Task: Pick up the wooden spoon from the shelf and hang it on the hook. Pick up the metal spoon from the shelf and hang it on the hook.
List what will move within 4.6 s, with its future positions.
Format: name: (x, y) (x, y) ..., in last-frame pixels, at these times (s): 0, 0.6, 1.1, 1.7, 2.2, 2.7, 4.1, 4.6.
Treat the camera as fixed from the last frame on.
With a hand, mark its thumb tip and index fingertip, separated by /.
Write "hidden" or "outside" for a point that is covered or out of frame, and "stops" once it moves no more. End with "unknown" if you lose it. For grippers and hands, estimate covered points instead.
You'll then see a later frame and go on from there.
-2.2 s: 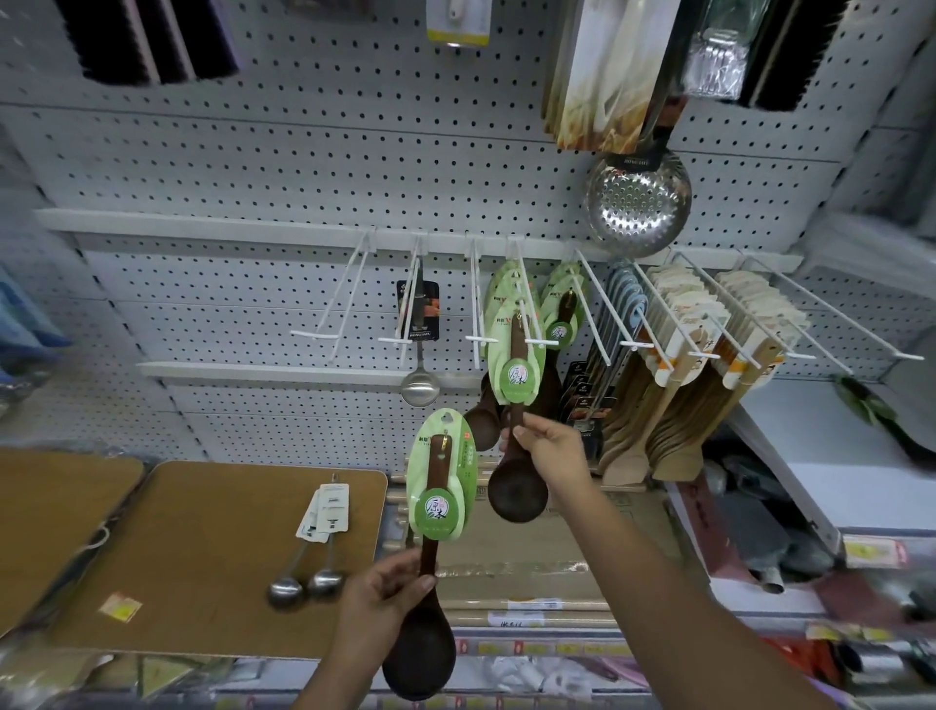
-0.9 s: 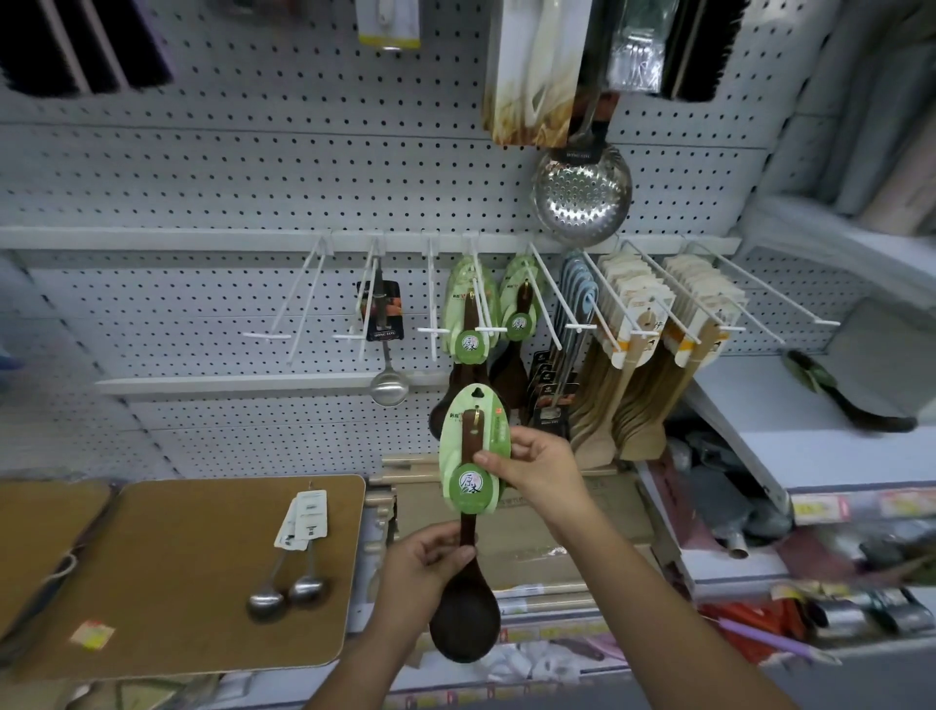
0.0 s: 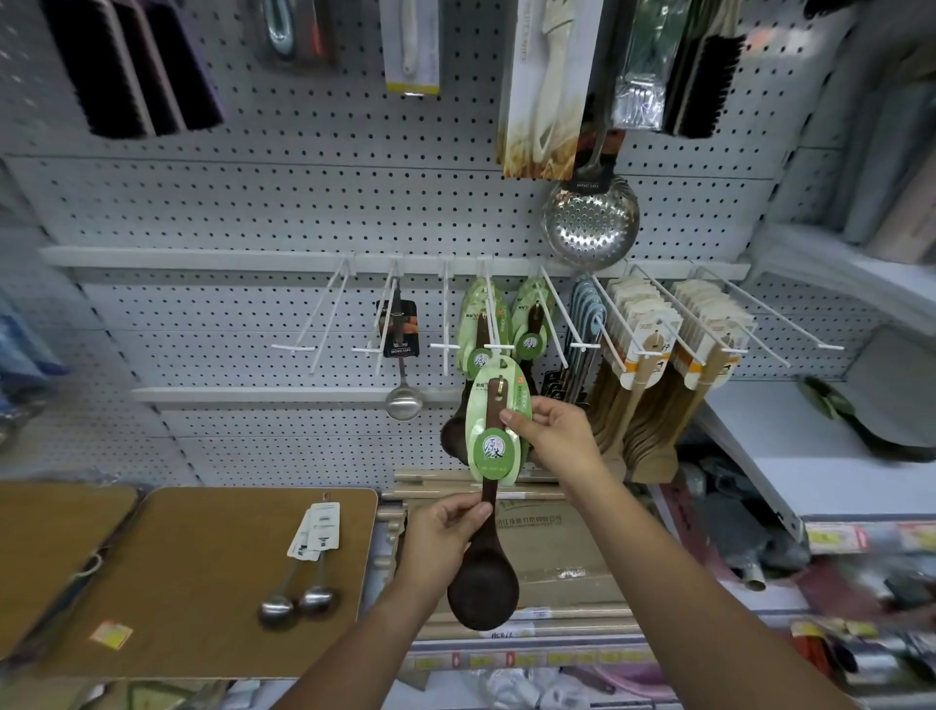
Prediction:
dark wooden spoon with green card: (490, 486) (491, 463) (495, 471) (489, 429) (490, 399) stops
metal ladle with black card: (322, 559) (322, 559) (322, 559) (322, 559) (322, 559) (322, 559) (322, 559) (302, 549)
left hand: (487, 510)/(496, 502) (488, 484)/(494, 474) (492, 493)/(499, 486) (487, 449)/(489, 444) (488, 415)/(481, 412) (432, 453)/(422, 438) (228, 580)/(219, 552) (290, 557)/(282, 543)
right hand: (503, 417)/(500, 410) (499, 405)/(496, 395) (502, 410)/(498, 398) (494, 374)/(495, 376) (497, 352)/(500, 359) (496, 442)/(511, 443) (290, 591)/(320, 575) (310, 569)/(320, 566)

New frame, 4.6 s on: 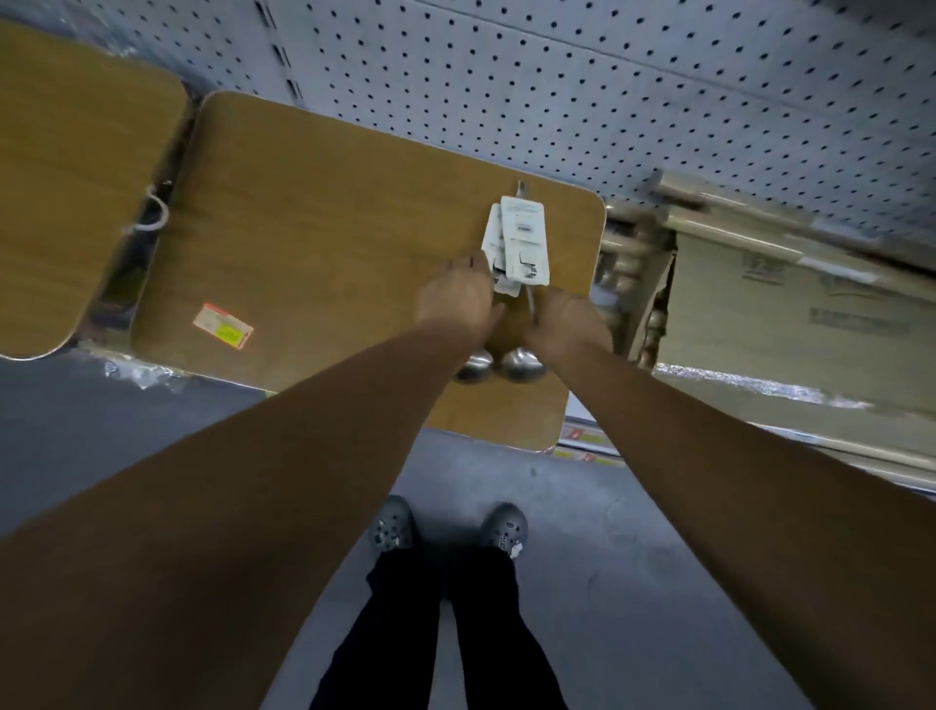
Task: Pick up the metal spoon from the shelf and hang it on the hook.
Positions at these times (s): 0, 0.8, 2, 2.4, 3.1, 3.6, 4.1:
metal ladle with black card: (486, 297) (466, 282) (628, 319) (755, 404) outside outside outside
metal ladle with black card: (528, 290) (552, 282) hidden hidden hidden hidden hidden
left hand: (499, 295)/(479, 264) (458, 281)/(467, 275) (706, 322)/(671, 280) (843, 420)/(843, 310) outside outside outside
right hand: (528, 321)/(536, 315) (560, 285)/(555, 277) outside outside unknown

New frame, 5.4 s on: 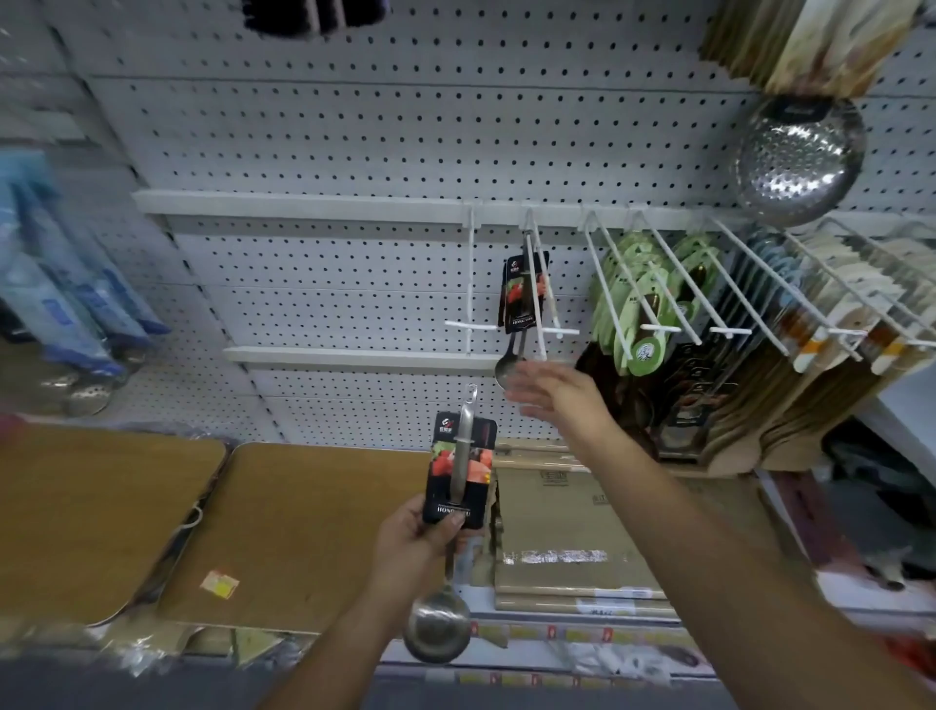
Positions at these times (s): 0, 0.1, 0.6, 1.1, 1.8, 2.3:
metal ladle with black card: (453, 527) (465, 525) (519, 513) (527, 500) (530, 473) (525, 400)
left hand: (458, 523)/(462, 503) (470, 521)/(473, 502) (524, 512)/(522, 491) (534, 497)/(531, 476) (536, 470)/(535, 456) (530, 393)/(529, 387)
right hand: (526, 374)/(517, 375) (513, 416)/(506, 418) (529, 457)/(527, 435) (539, 441)/(536, 421) (540, 399)/(537, 389) (532, 338)/(533, 333)

